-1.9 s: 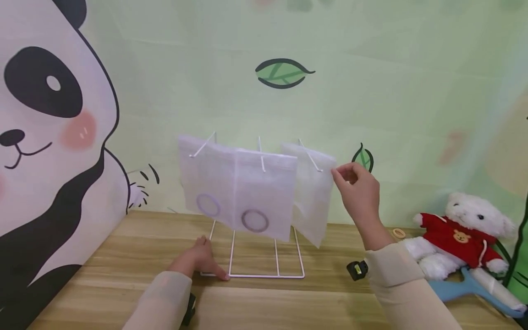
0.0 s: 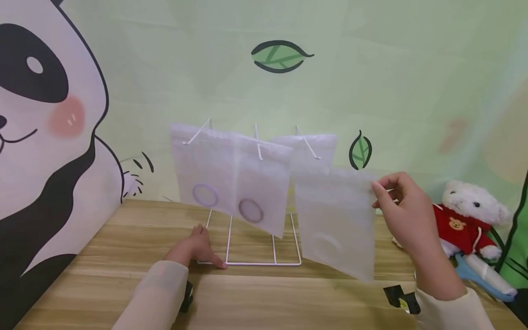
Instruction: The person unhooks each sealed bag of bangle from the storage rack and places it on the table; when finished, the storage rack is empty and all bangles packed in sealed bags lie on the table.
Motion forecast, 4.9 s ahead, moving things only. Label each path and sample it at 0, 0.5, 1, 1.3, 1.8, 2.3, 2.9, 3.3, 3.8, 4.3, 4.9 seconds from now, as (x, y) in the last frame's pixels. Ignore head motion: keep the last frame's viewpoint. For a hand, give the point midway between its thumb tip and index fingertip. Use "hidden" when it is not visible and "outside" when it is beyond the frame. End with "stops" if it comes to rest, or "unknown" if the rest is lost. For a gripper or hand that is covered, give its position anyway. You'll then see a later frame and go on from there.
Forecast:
sealed bag with white bangle: (336, 219) (348, 227) (352, 221) (354, 218) (353, 226) (352, 231) stops
sealed bag with yellow bangle: (313, 155) (313, 155) (313, 155) (313, 155) (313, 155) (313, 155) (313, 155) (313, 155) (313, 155) (302, 177) (307, 181)
right hand: (363, 183) (374, 193) (384, 194) (385, 192) (374, 198) (364, 206) (360, 191) (335, 166) (323, 144) (327, 153) (324, 166)

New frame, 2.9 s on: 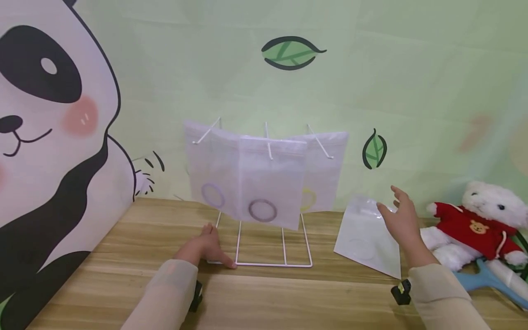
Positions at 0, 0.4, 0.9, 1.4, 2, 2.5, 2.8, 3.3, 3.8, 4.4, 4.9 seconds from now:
sealed bag with yellow bangle: (320, 172) (320, 172) (320, 172) (320, 178) (321, 183) (325, 190) (328, 199) (334, 206) (338, 213) (357, 235) (394, 273)
right hand: (373, 191) (347, 165) (335, 143) (339, 152) (336, 166) (343, 178) (350, 183) (356, 186) (365, 189) (387, 203) (423, 226)

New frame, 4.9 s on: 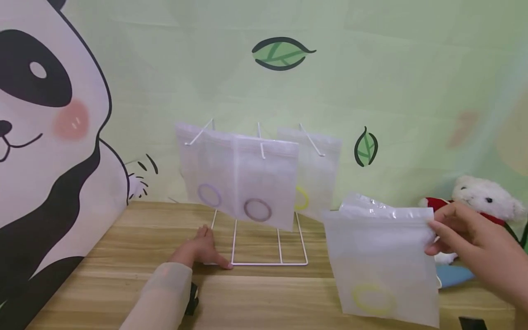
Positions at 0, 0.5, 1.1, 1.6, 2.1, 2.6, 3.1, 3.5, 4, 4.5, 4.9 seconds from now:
sealed bag with yellow bangle: (383, 266) (400, 261) (407, 264) (406, 274) (404, 274) (389, 277) stops
sealed bag with yellow bangle: (314, 174) (314, 174) (314, 174) (314, 174) (314, 174) (314, 174) (314, 174) (314, 174) (312, 177) (311, 181) (317, 193)
right hand: (413, 221) (436, 220) (437, 227) (427, 233) (427, 231) (398, 209) (343, 165) (324, 146) (322, 143) (326, 157) (337, 167)

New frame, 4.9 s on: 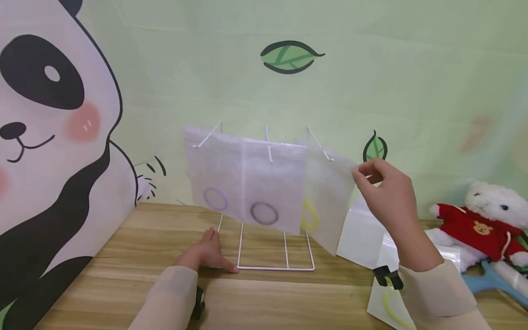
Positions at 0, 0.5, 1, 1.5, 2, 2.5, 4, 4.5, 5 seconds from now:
sealed bag with yellow bangle: (325, 197) (336, 210) (339, 219) (339, 254) (333, 272) (338, 268) (327, 284) stops
right hand: (346, 171) (362, 174) (370, 182) (369, 208) (364, 218) (368, 218) (358, 230) (325, 210) (297, 170)

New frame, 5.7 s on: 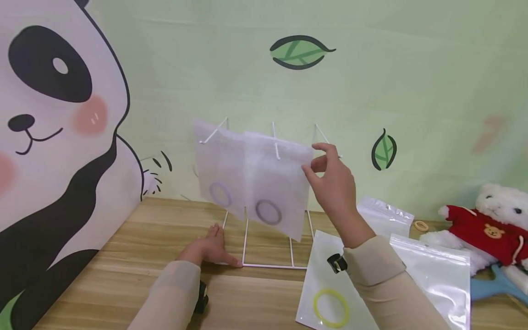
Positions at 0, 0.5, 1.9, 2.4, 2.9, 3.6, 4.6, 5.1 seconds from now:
sealed bag with yellow bangle: (336, 283) (336, 283) (336, 283) (336, 283) (336, 283) (336, 283) (336, 283) (346, 286)
sealed bag with brown bangle: (278, 185) (280, 187) (279, 259) (260, 277) (272, 279) (278, 294) (275, 298) (275, 298)
right hand: (303, 157) (302, 171) (299, 219) (295, 241) (306, 241) (308, 257) (309, 259) (316, 250)

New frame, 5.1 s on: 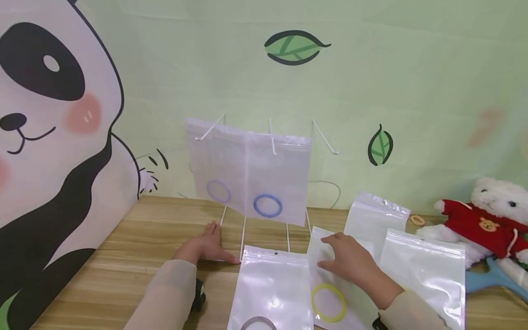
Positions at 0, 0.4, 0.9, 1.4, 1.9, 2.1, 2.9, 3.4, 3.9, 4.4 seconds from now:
left hand: (229, 235) (228, 235) (229, 235) (228, 234) (239, 168) (242, 149) (243, 147) (240, 152) (239, 158) (241, 166)

